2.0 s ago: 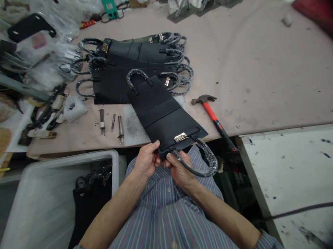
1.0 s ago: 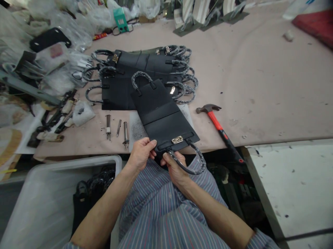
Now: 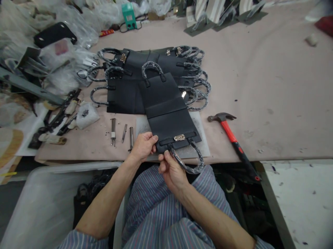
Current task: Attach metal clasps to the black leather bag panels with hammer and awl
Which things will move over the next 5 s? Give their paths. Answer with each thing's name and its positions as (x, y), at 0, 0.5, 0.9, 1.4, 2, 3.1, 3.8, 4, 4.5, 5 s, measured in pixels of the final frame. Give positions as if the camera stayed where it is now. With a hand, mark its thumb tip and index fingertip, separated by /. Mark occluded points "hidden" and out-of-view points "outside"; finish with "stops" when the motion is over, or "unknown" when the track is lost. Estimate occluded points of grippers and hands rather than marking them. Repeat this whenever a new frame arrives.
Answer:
metal punch tool with taped grip: (131, 138) (131, 138) (131, 138) (131, 138) (131, 138) (131, 138) (126, 133) (136, 144) (131, 146) (141, 149)
left hand: (161, 136)/(155, 143) (161, 135)/(155, 143) (157, 136)/(153, 143) (156, 138)/(153, 144) (137, 133)/(137, 135) (130, 136)/(127, 140) (131, 135)/(128, 133) (140, 143)/(139, 140) (142, 144)/(140, 141) (152, 146)/(149, 143)
right hand: (166, 151)/(164, 154) (163, 148)/(166, 154) (160, 148)/(161, 155) (181, 140)/(177, 135) (178, 141)/(178, 131) stops

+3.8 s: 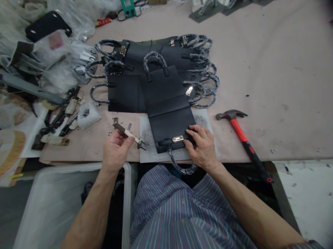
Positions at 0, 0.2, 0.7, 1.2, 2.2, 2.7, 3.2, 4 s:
metal punch tool with taped grip: (129, 134) (141, 145) (136, 147) (147, 150) (151, 152) (147, 150) (149, 153) (150, 147)
left hand: (135, 137)/(131, 135) (145, 146)/(143, 142) (147, 146)/(144, 143) (158, 149)/(155, 146) (160, 149)/(159, 146) (157, 147)/(156, 145) (157, 149)/(157, 146) (160, 145)/(159, 143)

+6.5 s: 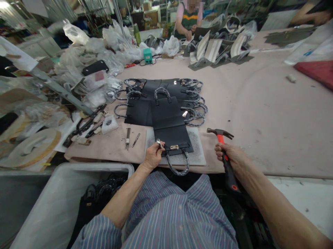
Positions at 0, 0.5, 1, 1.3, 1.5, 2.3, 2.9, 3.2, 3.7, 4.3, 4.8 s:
metal punch tool with taped grip: (160, 144) (162, 143) (163, 144) (162, 143) (162, 144) (157, 146) (151, 138) (148, 138) (174, 138) (175, 138) (177, 141)
claw hammer with red and black handle: (224, 154) (198, 135) (232, 112) (216, 120) (209, 135) (231, 158) stops
left hand: (162, 148)/(164, 145) (162, 148)/(165, 145) (162, 148)/(166, 145) (162, 148)/(165, 145) (162, 148)/(165, 145) (162, 147)/(163, 147) (158, 141)/(159, 140) (155, 140)/(155, 140) (181, 141)/(181, 139) (183, 141)/(183, 140) (184, 143)/(184, 140)
right hand: (215, 143)/(219, 145) (196, 141)/(201, 147) (202, 132)/(203, 140) (204, 130)/(207, 139) (207, 137)/(213, 146) (183, 151)/(182, 141) (183, 151)/(182, 141) (186, 152)/(184, 142) (191, 152)/(189, 142) stops

